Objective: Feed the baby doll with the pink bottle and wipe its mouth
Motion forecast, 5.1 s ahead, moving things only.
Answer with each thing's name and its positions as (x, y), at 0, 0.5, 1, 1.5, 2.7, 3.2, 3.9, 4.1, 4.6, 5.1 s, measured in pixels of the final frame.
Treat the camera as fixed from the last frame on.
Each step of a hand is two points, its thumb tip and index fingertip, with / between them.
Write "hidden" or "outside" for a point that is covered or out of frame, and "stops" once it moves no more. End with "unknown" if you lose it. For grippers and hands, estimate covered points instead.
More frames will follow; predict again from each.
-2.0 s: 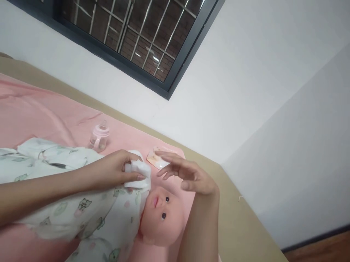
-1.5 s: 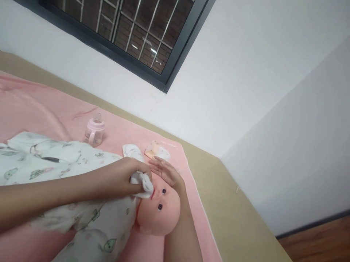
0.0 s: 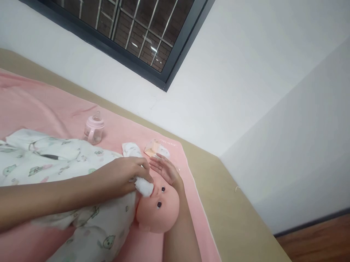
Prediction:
white tissue: (144, 186) (146, 181) (146, 194) (151, 184) (140, 186) (144, 180) (149, 186) (150, 185) (149, 170) (131, 159)
left hand: (133, 181)/(151, 188) (141, 181)/(151, 190) (140, 189)/(152, 196) (148, 186)/(154, 193) (135, 188)/(143, 193) (142, 183)/(147, 189) (146, 187)/(153, 194) (145, 186)/(153, 194) (157, 176)/(150, 183) (142, 164)/(134, 170)
right hand: (162, 159)/(157, 156) (162, 160)/(158, 156) (161, 159)/(157, 155) (161, 160)/(157, 155) (161, 160)/(157, 156) (161, 160)/(157, 155) (160, 160)/(157, 155) (160, 160)/(157, 155) (161, 160)/(157, 155) (145, 166)/(136, 165)

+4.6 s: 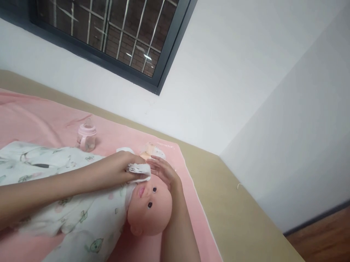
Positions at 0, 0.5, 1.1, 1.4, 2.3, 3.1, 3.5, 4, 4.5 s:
white tissue: (140, 172) (116, 160) (158, 145) (153, 154) (149, 147) stops
pink baby bottle: (86, 136) (86, 136) (86, 136) (86, 136) (86, 136) (81, 134) (80, 132) (81, 124) (76, 154)
clear bottle cap: hidden hidden (167, 169) (167, 169) hidden (174, 171) (174, 172) (173, 152) (126, 158)
left hand: (146, 177)/(140, 184) (129, 165)/(122, 172) (101, 126)/(101, 135) (94, 116)/(94, 126) (85, 112)/(80, 117) (87, 142)/(93, 129) (89, 136)/(91, 126) (96, 134)/(102, 115) (90, 167)/(110, 139)
right hand: (155, 162)/(151, 158) (130, 166)/(122, 166) (164, 149)/(164, 156) (160, 145)/(160, 150) (166, 153)/(165, 154) (170, 173)/(178, 164) (170, 171)/(180, 164) (166, 154)/(176, 146) (105, 172)/(133, 142)

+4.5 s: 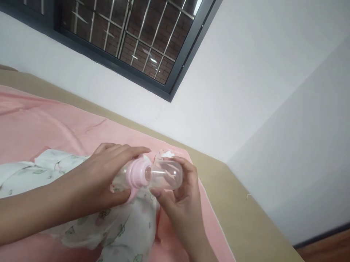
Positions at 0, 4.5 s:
pink baby bottle: (133, 175) (194, 177)
clear bottle cap: (167, 175) (203, 169)

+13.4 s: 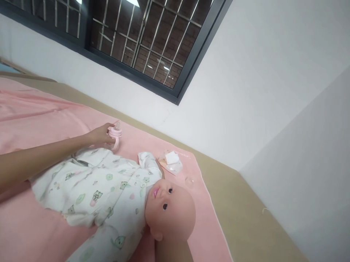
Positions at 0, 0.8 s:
pink baby bottle: (114, 136) (129, 132)
left hand: (116, 142)/(114, 125) (134, 136)/(139, 122)

